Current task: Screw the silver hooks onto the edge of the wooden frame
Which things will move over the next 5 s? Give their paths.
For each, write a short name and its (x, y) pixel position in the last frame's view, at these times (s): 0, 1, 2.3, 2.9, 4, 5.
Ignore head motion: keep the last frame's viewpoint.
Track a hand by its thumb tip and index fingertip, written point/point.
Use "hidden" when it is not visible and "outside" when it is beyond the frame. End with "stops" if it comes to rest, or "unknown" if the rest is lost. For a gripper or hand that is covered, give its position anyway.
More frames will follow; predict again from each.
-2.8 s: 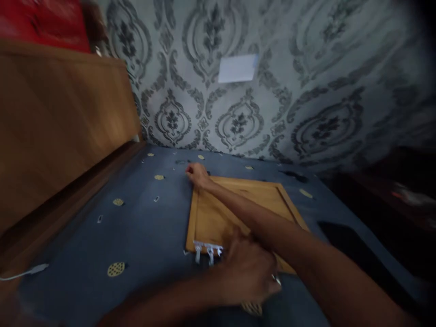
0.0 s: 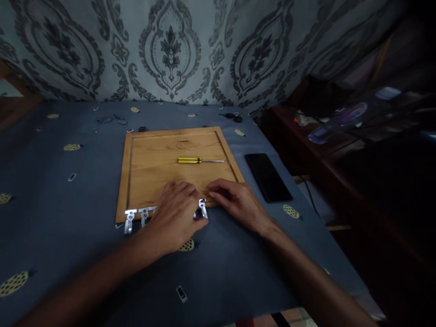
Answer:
yellow and black screwdriver: (198, 161) (198, 162) (232, 185) (216, 188) (209, 195) (211, 195)
right hand: (211, 193)/(206, 191) (195, 164)/(195, 164) (230, 181)/(231, 176) (204, 189)/(211, 178) (198, 199)/(203, 188) (195, 199)/(208, 192)

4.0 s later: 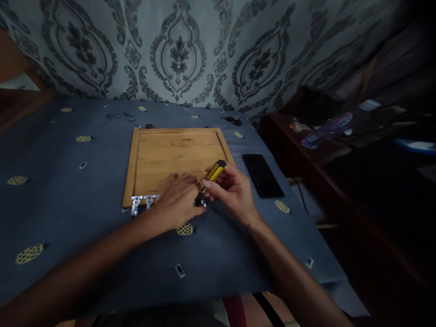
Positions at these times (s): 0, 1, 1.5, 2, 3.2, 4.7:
yellow and black screwdriver: (211, 177) (213, 178) (215, 178) (222, 178) (223, 181) (222, 182)
left hand: (204, 205)/(201, 195) (203, 205)/(200, 196) (204, 206)/(201, 195) (221, 162)/(223, 146) (226, 164)/(220, 163) (228, 169)/(223, 163)
right hand: (201, 182)/(205, 176) (198, 183)/(209, 180) (201, 182)/(202, 180) (204, 183)/(206, 183) (201, 209)/(202, 211) (202, 204)/(206, 212)

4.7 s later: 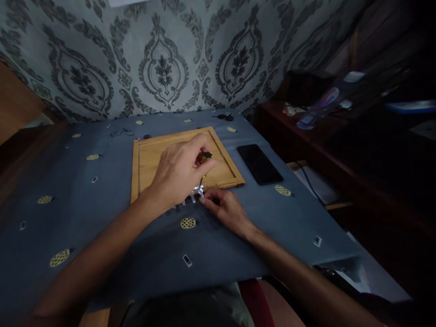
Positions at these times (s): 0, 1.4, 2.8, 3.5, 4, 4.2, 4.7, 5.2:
left hand: (212, 161)/(206, 156) (210, 158)/(216, 155) (201, 155)/(207, 154) (203, 153)/(206, 157) (200, 154)/(205, 155) (204, 156)/(206, 155) (200, 156)/(206, 157) (200, 154)/(208, 152)

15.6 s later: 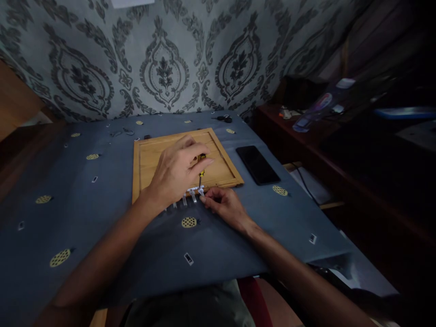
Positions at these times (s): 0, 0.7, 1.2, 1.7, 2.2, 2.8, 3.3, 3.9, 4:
left hand: (209, 157)/(210, 158) (209, 159)/(216, 157) (209, 160)/(217, 159) (210, 162)/(215, 159) (212, 162)/(218, 158) (210, 161)/(217, 156) (209, 161)/(221, 157) (211, 163)/(221, 161) (213, 162)/(219, 160)

